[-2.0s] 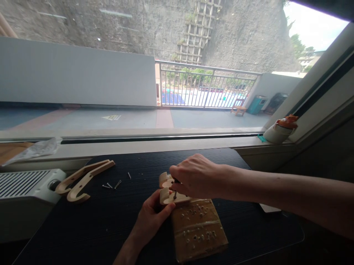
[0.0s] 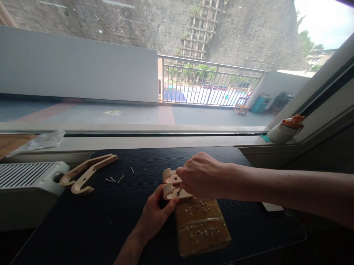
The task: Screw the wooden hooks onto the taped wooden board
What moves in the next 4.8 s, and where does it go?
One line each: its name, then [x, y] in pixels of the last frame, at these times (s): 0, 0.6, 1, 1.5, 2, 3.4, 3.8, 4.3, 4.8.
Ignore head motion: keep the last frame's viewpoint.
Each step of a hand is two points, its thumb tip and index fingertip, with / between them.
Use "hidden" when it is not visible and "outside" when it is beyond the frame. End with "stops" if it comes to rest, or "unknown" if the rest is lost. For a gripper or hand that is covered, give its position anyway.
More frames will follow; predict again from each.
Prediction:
black-handled screwdriver: [181, 188] [181, 186] [180, 191] [179, 188] hidden hidden [189, 187] [213, 178] [216, 180]
right hand: [184, 183]/[188, 182] [185, 184]/[189, 187] [185, 185]/[185, 188] [180, 183]/[187, 180] [181, 190]/[183, 194] [179, 190]/[181, 194] [191, 180]/[203, 184] [211, 181]/[207, 176] [211, 183]/[208, 181]

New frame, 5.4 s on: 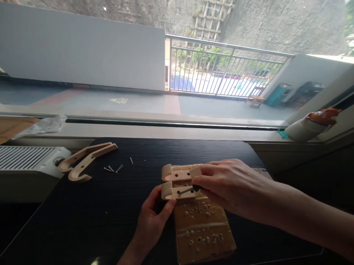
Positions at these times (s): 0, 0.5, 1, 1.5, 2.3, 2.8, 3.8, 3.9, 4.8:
black-handled screwdriver: [194, 188] hidden hidden hidden hidden [178, 196] hidden hidden hidden
left hand: [174, 199]/[171, 188] [174, 202]/[173, 191] [174, 203]/[173, 193] [175, 203]/[174, 193] [175, 204]/[174, 193] [175, 203]/[174, 191] [175, 205]/[172, 195] stops
right hand: [203, 188]/[192, 188] [185, 192]/[189, 198] [177, 198]/[185, 200] [176, 193]/[184, 199] [178, 198]/[182, 202] [188, 195]/[186, 195] [181, 202]/[187, 207] [179, 202]/[185, 210] [177, 199]/[185, 203]

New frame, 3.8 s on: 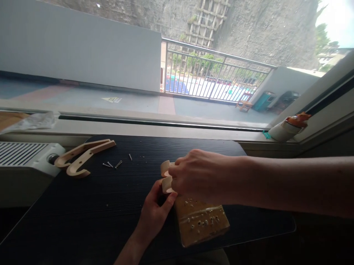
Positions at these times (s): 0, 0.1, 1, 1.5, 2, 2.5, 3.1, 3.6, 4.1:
right hand: [184, 185]/[188, 189] [182, 186]/[186, 193] [180, 182]/[186, 186] [181, 184]/[184, 187] [182, 181]/[185, 185] [180, 182]/[186, 186] [181, 184]/[185, 188] [181, 179]/[181, 175] [182, 179]/[185, 181]

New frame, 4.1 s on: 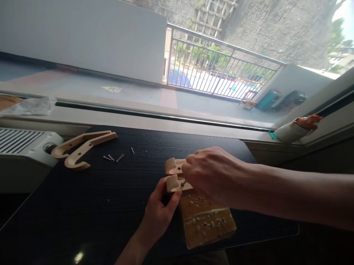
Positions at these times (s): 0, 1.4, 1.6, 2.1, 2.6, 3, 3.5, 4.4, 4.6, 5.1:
black-handled screwdriver: [185, 182] hidden [189, 181] [197, 177] [205, 174] [230, 173] [231, 174] [243, 182] [245, 183] [233, 176]
silver screw: [133, 151] [133, 151] [133, 151] [133, 151] [133, 151] [133, 151] [133, 151] [158, 155] [167, 157] [197, 162]
left hand: [179, 191]/[177, 182] [181, 194]/[178, 183] [179, 192]/[177, 183] [181, 193]/[178, 183] [180, 192]/[174, 180] [189, 194]/[177, 177] [190, 194]/[183, 180] unknown
right hand: [192, 179]/[195, 182] [194, 184]/[193, 187] [200, 181]/[202, 183] [192, 185]/[194, 188] [213, 176]/[220, 178] [222, 174]/[216, 170] [222, 175]/[215, 173] [243, 187]/[233, 181] [246, 188]/[237, 185] [232, 179]/[225, 178]

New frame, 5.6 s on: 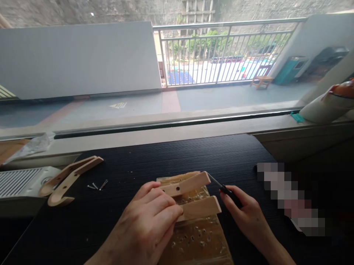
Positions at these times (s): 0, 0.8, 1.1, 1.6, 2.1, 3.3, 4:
black-handled screwdriver: [226, 191] [226, 191] [231, 190] [238, 255] [216, 252] [180, 244] [174, 239]
left hand: [177, 213]/[187, 220] [182, 216]/[193, 223] [187, 215]/[194, 221] [182, 221]/[191, 227] [180, 222]/[188, 226] [182, 223]/[177, 234] [182, 222]/[179, 233]
right hand: [222, 194]/[220, 192] [225, 196]/[221, 193] [235, 196]/[229, 188] outside/[231, 253] outside/[211, 248] [196, 244]/[194, 258] [188, 233]/[193, 242]

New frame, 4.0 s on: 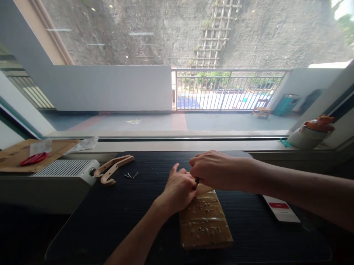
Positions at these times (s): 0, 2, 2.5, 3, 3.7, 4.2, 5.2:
black-handled screwdriver: [197, 180] [203, 195] hidden hidden [197, 182] [198, 182] hidden
right hand: [204, 177]/[206, 182] [215, 191]/[210, 196] unknown

